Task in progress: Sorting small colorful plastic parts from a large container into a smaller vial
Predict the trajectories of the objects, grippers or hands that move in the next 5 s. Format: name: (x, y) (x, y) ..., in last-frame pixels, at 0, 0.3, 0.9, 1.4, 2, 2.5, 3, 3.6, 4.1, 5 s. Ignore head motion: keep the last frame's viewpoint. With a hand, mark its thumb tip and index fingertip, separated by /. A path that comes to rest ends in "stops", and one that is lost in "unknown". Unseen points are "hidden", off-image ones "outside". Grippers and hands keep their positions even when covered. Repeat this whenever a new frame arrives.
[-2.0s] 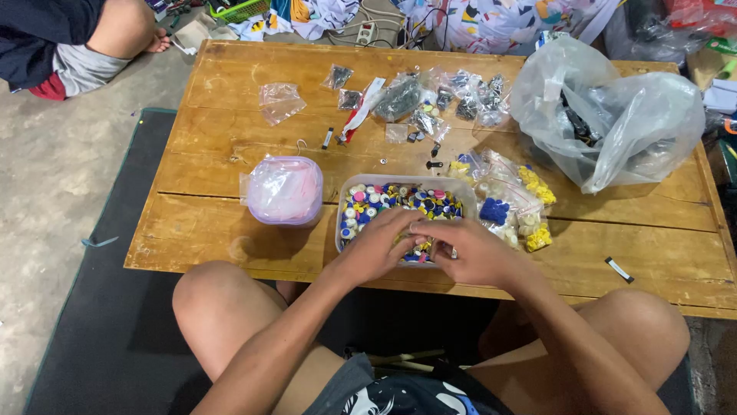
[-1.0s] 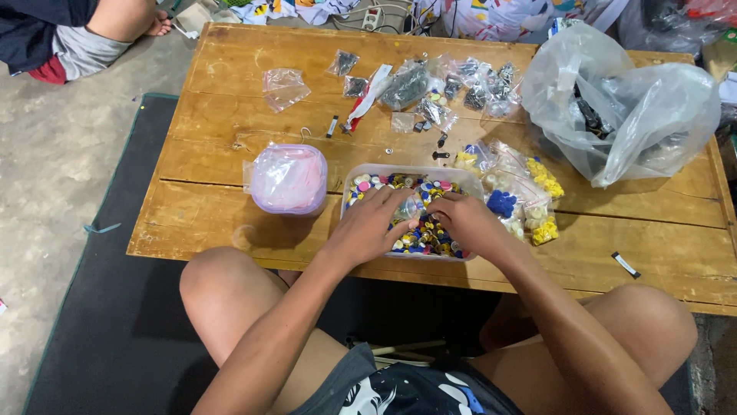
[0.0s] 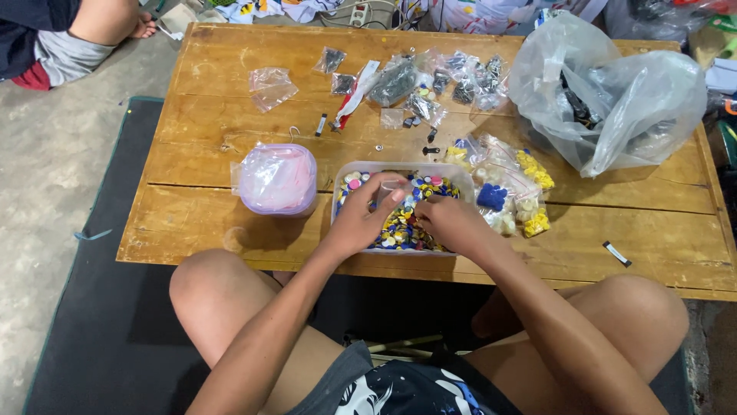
small clear zip bag with yellow parts: (391, 195) (387, 193) (404, 212) (403, 209) (390, 196) (393, 198) (393, 201) (399, 206) stops
left hand: (401, 189)/(406, 174) (390, 180)/(399, 168) (413, 222)/(415, 192) (414, 218)/(411, 191) (404, 195)/(406, 179) (408, 199)/(410, 183) (408, 199)/(411, 181) (414, 212)/(413, 189) (413, 218)/(418, 199) (415, 213)/(416, 195)
right hand: (423, 222)/(421, 218) (428, 218)/(425, 216) (432, 204)/(420, 198) (426, 198)/(417, 190) (433, 219)/(426, 216) (438, 227)/(428, 212) (435, 215)/(431, 214) (430, 208)/(420, 201) (433, 200)/(424, 198) (437, 216)/(428, 211)

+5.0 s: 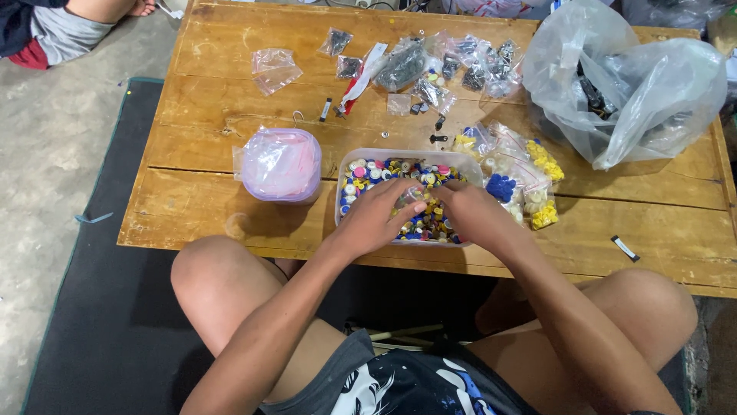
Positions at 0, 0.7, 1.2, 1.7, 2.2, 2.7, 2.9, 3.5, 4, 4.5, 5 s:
left hand: (424, 203)/(426, 185) (423, 205)/(426, 187) (422, 204)/(425, 185) (425, 217)/(426, 189) (416, 190)/(413, 178) (420, 211)/(413, 192) (421, 220)/(412, 196) (424, 230)/(421, 177) (418, 223)/(423, 219) (422, 215)/(421, 171) (430, 222)/(425, 190)
right hand: (445, 206)/(435, 201) (437, 212)/(430, 203) (445, 199)/(442, 201) (432, 196)/(421, 197) (433, 208)/(434, 204) (439, 191)/(430, 187) (431, 202)/(421, 194) (436, 198)/(428, 193) (441, 192)/(432, 189) (432, 211)/(409, 198) (428, 214)/(417, 210)

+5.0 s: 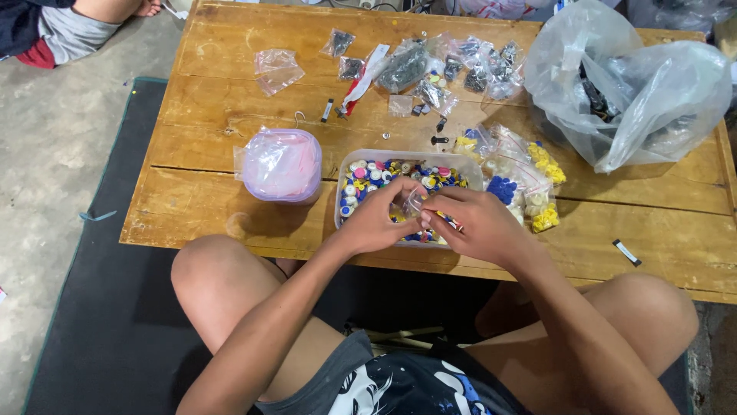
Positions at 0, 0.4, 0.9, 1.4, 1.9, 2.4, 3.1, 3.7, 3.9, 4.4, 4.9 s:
small clear zip bag with yellow parts: (410, 203) (403, 193) (395, 183) (396, 184) (398, 185) (397, 188) (399, 188) (404, 196) (406, 199) (394, 178) (397, 184)
left hand: (428, 224)/(424, 192) (425, 208)/(418, 176) (414, 187)/(412, 166) (414, 189)/(411, 168) (415, 191)/(411, 171) (416, 193)/(412, 174) (419, 194)/(415, 177) (415, 209)/(411, 177) (422, 214)/(418, 180) (412, 183)/(405, 164) (417, 190)/(411, 170)
right hand: (427, 216)/(416, 212) (445, 191)/(434, 169) (430, 213)/(424, 198) (436, 204)/(429, 198) (415, 214)/(414, 209) (409, 209)/(415, 206) (413, 198)/(420, 203) (435, 188)/(428, 184) (425, 188)/(416, 183) (424, 202)/(421, 194) (421, 201)/(422, 196)

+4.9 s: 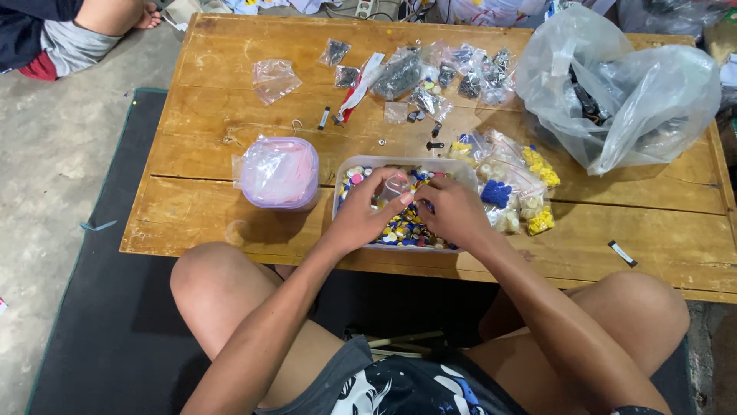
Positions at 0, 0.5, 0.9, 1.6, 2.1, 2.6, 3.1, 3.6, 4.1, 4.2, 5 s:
small clear zip bag with yellow parts: (394, 190) (401, 208) (390, 192) (391, 189) (396, 194) (405, 207) (395, 192) (391, 190) (392, 188) (393, 189) (396, 193)
left hand: (413, 195)/(407, 176) (418, 219)/(417, 187) (406, 190)/(408, 175) (409, 189)/(404, 172) (412, 195)/(412, 183) (416, 218)/(415, 187) (412, 200)/(411, 182) (408, 191)/(407, 176) stops
right hand: (418, 206)/(420, 202) (419, 205)/(412, 200) (430, 183)/(420, 171) (414, 220)/(416, 215) (421, 211)/(426, 206) (421, 195)/(414, 194) (439, 185)/(436, 182) (448, 186)/(445, 184) (440, 196)/(435, 195) (439, 193)/(436, 190) (424, 193)/(430, 189)

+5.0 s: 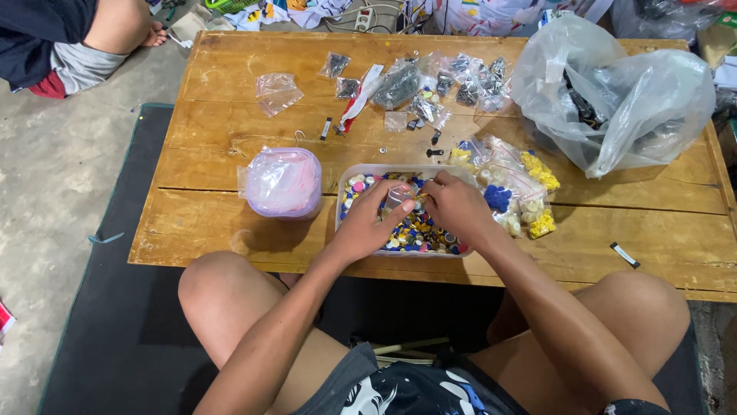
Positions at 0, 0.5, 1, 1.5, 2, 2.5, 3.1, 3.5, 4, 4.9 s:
small clear zip bag with yellow parts: (396, 199) (397, 201) (404, 211) (400, 208) (400, 205) (399, 205) (399, 207) (402, 210) (410, 219) (395, 196)
left hand: (411, 200)/(410, 187) (412, 207)/(408, 188) (417, 220)/(413, 196) (411, 213)/(413, 196) (412, 211)/(410, 193) (410, 210)/(409, 193) (412, 213)/(413, 196) (413, 217)/(413, 199) (422, 230)/(419, 204) (410, 200)/(406, 184)
right hand: (424, 199)/(429, 195) (432, 197)/(427, 189) (428, 196)/(418, 194) (434, 213)/(431, 192) (436, 202)/(426, 198) (436, 199)/(427, 196) (440, 213)/(439, 208) (436, 204)/(428, 200) (424, 213)/(414, 208) (448, 210)/(441, 208)

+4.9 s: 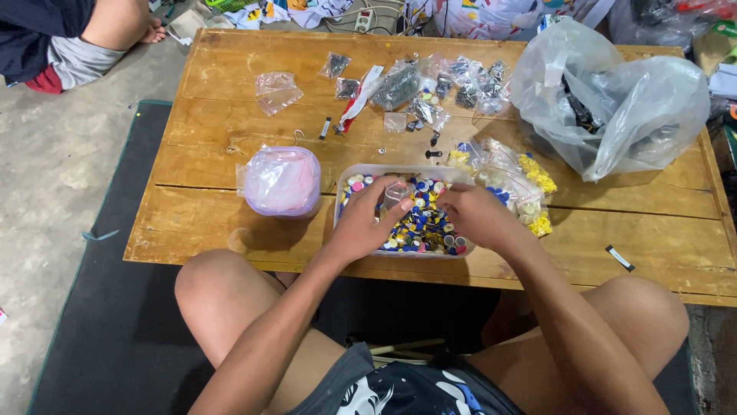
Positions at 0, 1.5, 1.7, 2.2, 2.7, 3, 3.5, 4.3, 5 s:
small clear zip bag with yellow parts: (394, 196) (398, 204) (399, 207) (405, 220) (403, 210) (397, 204) (397, 205) (401, 211) (409, 224)
left hand: (408, 200)/(405, 184) (415, 208)/(410, 191) (414, 213)/(413, 193) (419, 232)/(416, 203) (413, 220)/(414, 199) (408, 208)/(408, 195) (408, 210)/(406, 193) (411, 217)/(410, 202) (419, 237)/(419, 211)
right hand: (445, 210)/(439, 209) (440, 203)/(430, 202) (442, 204)/(433, 202) (422, 216)/(414, 215) (436, 195)/(428, 194) (434, 210)/(427, 210) (429, 232)/(427, 225) (428, 220)/(433, 211) (422, 216)/(411, 209)

